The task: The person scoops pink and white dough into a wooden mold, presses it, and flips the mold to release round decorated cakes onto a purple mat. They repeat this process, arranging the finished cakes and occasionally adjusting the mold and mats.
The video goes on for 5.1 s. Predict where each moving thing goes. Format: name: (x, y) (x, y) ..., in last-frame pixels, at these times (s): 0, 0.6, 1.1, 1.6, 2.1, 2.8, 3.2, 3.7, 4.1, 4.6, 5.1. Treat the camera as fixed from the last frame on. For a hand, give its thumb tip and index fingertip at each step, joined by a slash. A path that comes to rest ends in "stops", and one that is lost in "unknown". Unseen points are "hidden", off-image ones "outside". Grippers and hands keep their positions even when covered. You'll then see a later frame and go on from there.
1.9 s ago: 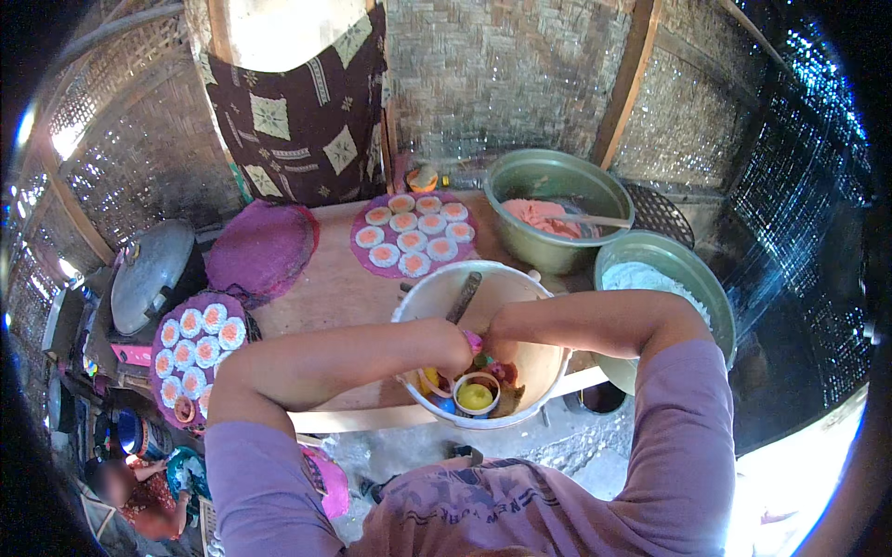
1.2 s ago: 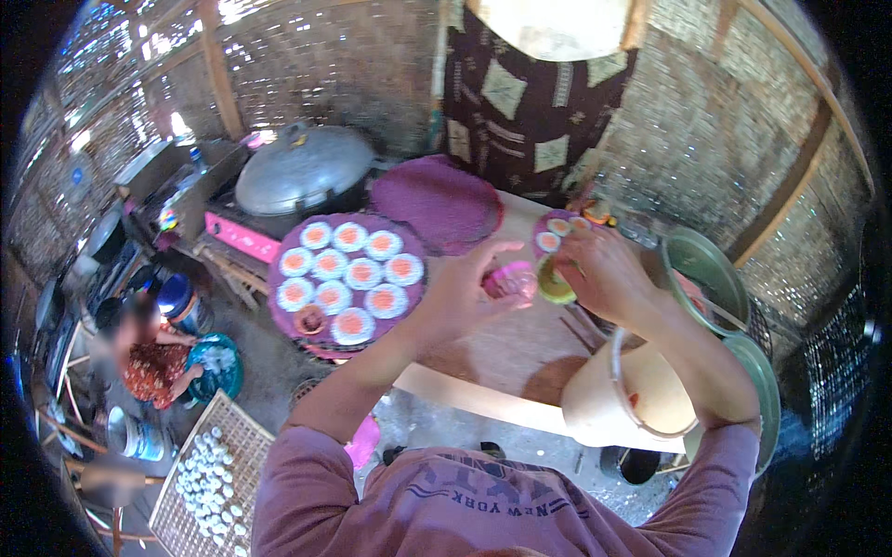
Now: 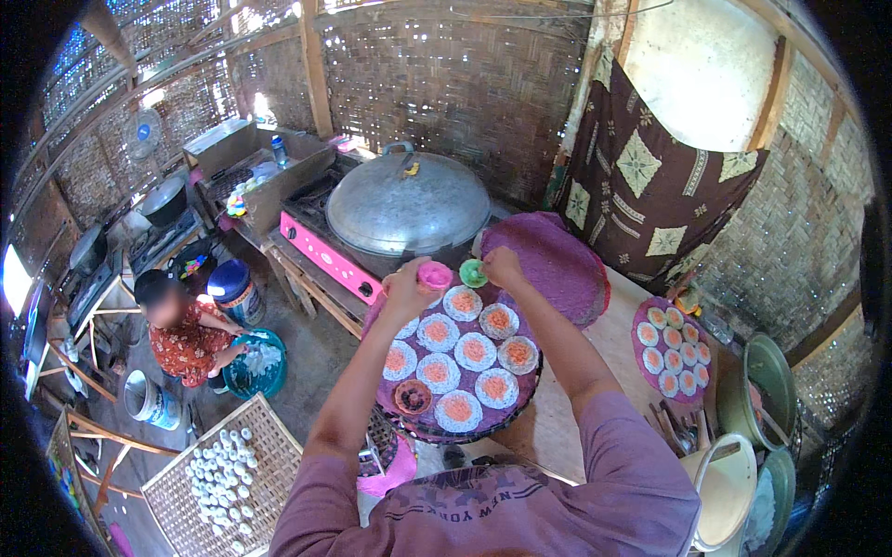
bright pink plastic cup: (435, 276) (523, 346) (527, 377) stops
green plastic cup: (474, 273) (491, 283) stops
dusty pink plastic cup: hidden (481, 334) (435, 361) (353, 478) outside (454, 534) outside outside outside outside outside
purple-lined tray with ten cakes: hidden hidden hidden hidden hidden hidden hidden (618, 499) (618, 499) (595, 510) outside
left hand: (437, 292)/(424, 256) (486, 350)/(485, 308) (440, 384)/(429, 338) (369, 483)/(346, 465) outside (465, 540)/(458, 530) outside/(458, 549) outside outside outside outside
right hand: (480, 271)/(486, 267) (536, 338)/(536, 334) (545, 369)/(550, 361) (487, 512)/(483, 513) (567, 505)/(564, 508) (578, 501)/(569, 499) (585, 489)/(577, 487) (596, 485)/(588, 488) (621, 492)/(614, 491) (599, 523)/(603, 515) outside

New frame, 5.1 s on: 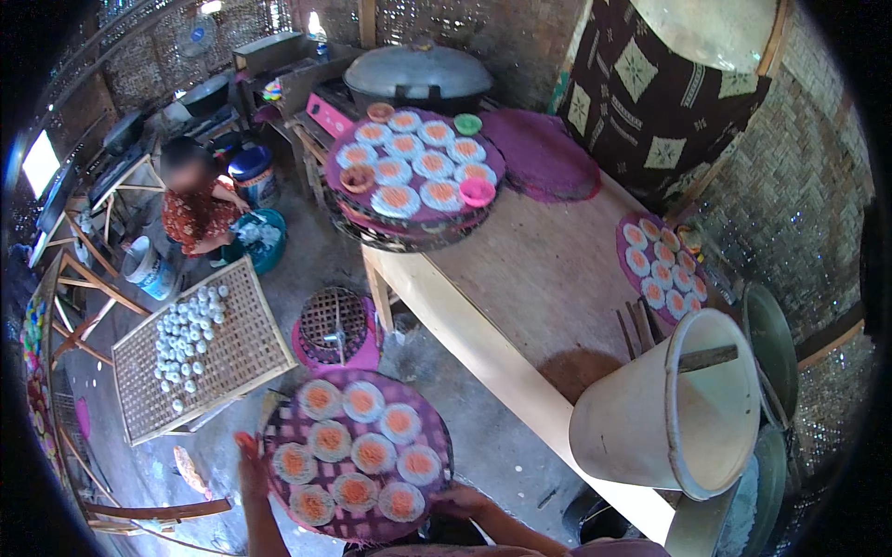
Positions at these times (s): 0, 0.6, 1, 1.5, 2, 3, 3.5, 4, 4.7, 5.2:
dusty pink plastic cup: (245, 443) (239, 128) (329, 113) (328, 120) (336, 117) hidden hidden (354, 124) stops
brown plastic cup: hidden hidden hidden hidden hidden hidden (766, 337) (507, 121) (485, 126) (485, 126)
red plastic cup: hidden hidden hidden hidden hidden hidden (767, 349) (508, 116) (445, 175) (424, 188)
purple-lined tray with ten cakes: (357, 454) (356, 160) (413, 153) (411, 164) stops
left hand: (240, 445)/(255, 431) (239, 137)/(253, 133) (329, 112)/(342, 118) (330, 119)/(340, 126) (345, 131)/(336, 122) (470, 140)/(492, 131) (445, 116)/(462, 106) (295, 153)/(304, 135) (240, 175)/(244, 161) (274, 286)/(270, 280)
right hand: (433, 495)/(419, 487) (468, 199)/(480, 171) (510, 170)/(510, 167) (502, 174)/(503, 174) (513, 178)/(526, 170) (645, 452)/(642, 453) (779, 337)/(773, 330) (519, 110)/(518, 102) (451, 161)/(452, 156) (317, 281)/(317, 285)

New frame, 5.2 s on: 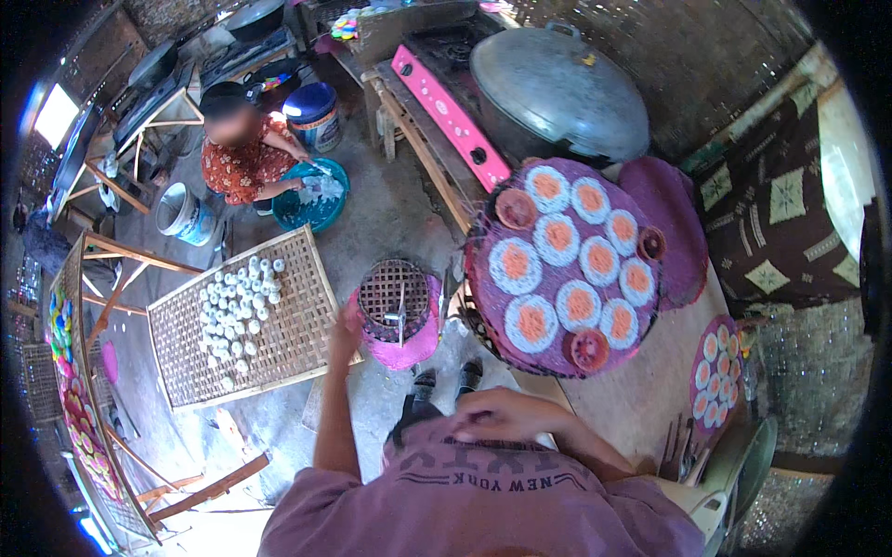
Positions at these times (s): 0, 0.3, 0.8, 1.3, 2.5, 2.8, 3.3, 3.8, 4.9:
round black lattice tray: (394, 302) (394, 302) (398, 307) (410, 307) (580, 266) (570, 264) (581, 253) stops
left hand: (361, 322)/(355, 311) (437, 436)/(419, 418) (420, 430)/(413, 424) (425, 431)/(417, 427) (480, 231)/(478, 211) (473, 231)/(467, 214) (594, 190)/(600, 160) (694, 324)/(692, 322) (729, 320)/(724, 316)
right hand: (465, 429)/(458, 420) (413, 352)/(412, 356) (420, 333)/(421, 336) (426, 316)/(431, 317) (654, 322)/(663, 308) (641, 313)/(648, 300) (710, 344)/(711, 342) (732, 398)/(727, 408) (737, 391)/(737, 393)

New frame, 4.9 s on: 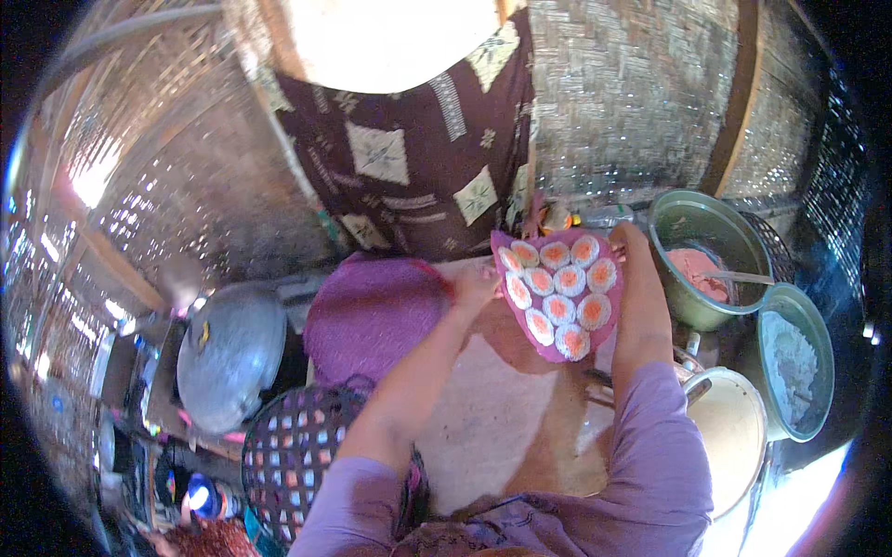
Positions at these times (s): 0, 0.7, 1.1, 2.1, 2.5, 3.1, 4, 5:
purple mat with twelve cakes: (560, 292) (313, 471) (316, 476) (319, 470) (319, 470) (319, 470) (319, 470) (328, 476)
stack of cake trays with cord handles: (414, 487) (414, 487) (414, 487) (414, 487) (414, 487) (414, 487) (414, 503) (414, 535)
left hand: (499, 274)/(494, 278) (230, 478)/(232, 474) (253, 501)/(256, 499) (311, 543)/(326, 533) outside outside outside (171, 521)/(168, 497)
right hand: (610, 245)/(611, 246) (373, 347)/(378, 346) (367, 372)/(372, 372) (441, 413)/(441, 420) (407, 389)/(407, 400) (372, 372)/(374, 364) (317, 295)/(308, 321) (349, 309)/(344, 319)

